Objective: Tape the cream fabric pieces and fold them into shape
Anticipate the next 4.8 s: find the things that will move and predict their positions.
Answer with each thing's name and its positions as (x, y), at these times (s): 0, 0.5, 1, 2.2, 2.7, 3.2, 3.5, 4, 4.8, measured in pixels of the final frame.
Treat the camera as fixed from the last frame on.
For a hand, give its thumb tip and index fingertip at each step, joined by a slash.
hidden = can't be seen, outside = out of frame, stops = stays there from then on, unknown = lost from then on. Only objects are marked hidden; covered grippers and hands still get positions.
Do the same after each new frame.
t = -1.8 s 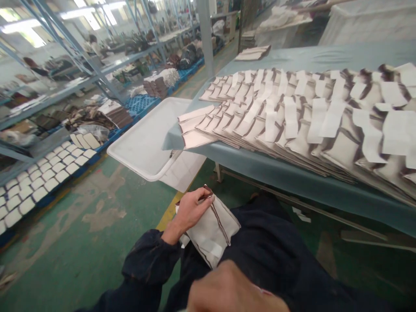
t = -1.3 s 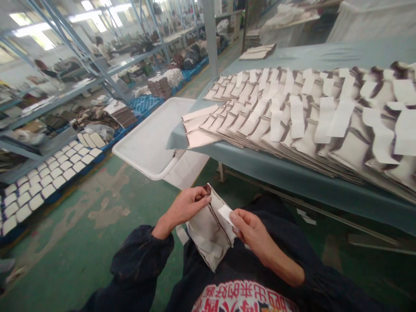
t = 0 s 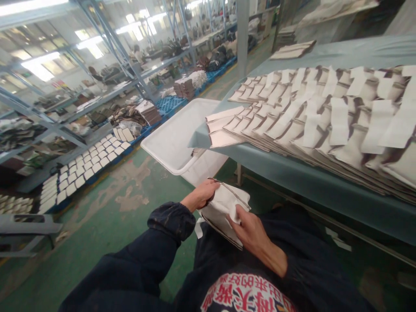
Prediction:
cream fabric pouch with brown lining: (224, 213) (233, 201) (241, 215) (268, 235) (264, 238) (260, 225) (263, 225) (264, 228) (280, 242)
white tape strips: (234, 211) (236, 287) (271, 186) (257, 185) (254, 192) (274, 183) (282, 183) (279, 184) (277, 197)
left hand: (223, 184)/(225, 189) (229, 175)/(229, 179) (239, 192)/(232, 197) (251, 212)/(242, 222) (269, 218)/(255, 222) (248, 185)/(246, 208) (253, 197)/(242, 209) (256, 216)/(245, 219) (278, 221)/(265, 225)
right hand: (228, 216)/(233, 221) (196, 259)/(208, 259) (272, 199)/(267, 203) (256, 189)/(260, 192) (253, 196)/(255, 204) (268, 185)/(268, 192) (277, 183)/(276, 190) (275, 186)/(275, 192) (278, 202)/(284, 208)

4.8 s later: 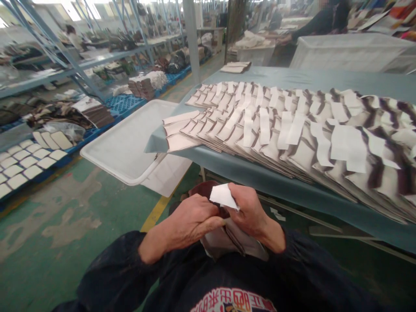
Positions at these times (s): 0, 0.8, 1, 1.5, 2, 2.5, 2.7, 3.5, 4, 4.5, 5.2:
cream fabric pouch with brown lining: (226, 237) (230, 235) (237, 239) (219, 232) (216, 228) (219, 229) (213, 228) (220, 229) (220, 233) (218, 233) (220, 237)
white tape strips: (223, 196) (230, 182) (229, 184) (240, 192) (241, 205) (232, 213) (230, 215) (234, 201) (228, 204) (228, 210) (228, 231)
left hand: (222, 219)/(216, 225) (211, 214)/(213, 211) (216, 217)/(219, 221) (198, 225)/(205, 225) (201, 219)/(206, 213) (219, 218)/(228, 211) (217, 211)/(223, 215) (215, 208)/(223, 212) (216, 212)/(224, 211) (215, 215)/(220, 206) (219, 223)/(222, 228)
right hand: (224, 200)/(228, 205) (226, 183)/(228, 193) (225, 179)/(226, 189) (233, 182)/(236, 199) (230, 198)/(229, 211) (223, 216)/(225, 230) (222, 221)/(228, 235) (228, 195)/(223, 206) (219, 202)/(214, 206) (216, 209)/(219, 220) (231, 228)/(220, 228)

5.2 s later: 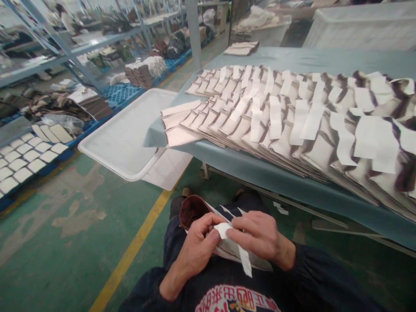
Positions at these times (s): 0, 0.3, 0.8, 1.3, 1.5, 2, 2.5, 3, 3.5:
cream fabric pouch with brown lining: (224, 244) (224, 244) (222, 241) (219, 246) (217, 243) (217, 240) (211, 239) (212, 240) (210, 219)
white tape strips: (233, 237) (231, 237) (238, 234) (233, 234) (233, 234) (234, 212) (230, 228) (232, 224) (236, 196)
left hand: (223, 228)/(226, 233) (223, 224)/(225, 230) (218, 221)/(220, 228) (217, 228)/(220, 229) (215, 224)/(218, 225) (216, 230)/(209, 227) (208, 248)/(204, 256) (208, 237)/(208, 245) (203, 200)/(197, 203)
right hand: (237, 235)/(224, 234) (231, 236)/(222, 233) (230, 229)/(220, 225) (224, 231)/(213, 223) (224, 228)/(214, 223) (223, 210)/(225, 215) (222, 220)/(230, 229) (224, 217)/(228, 226) (226, 193)/(227, 196)

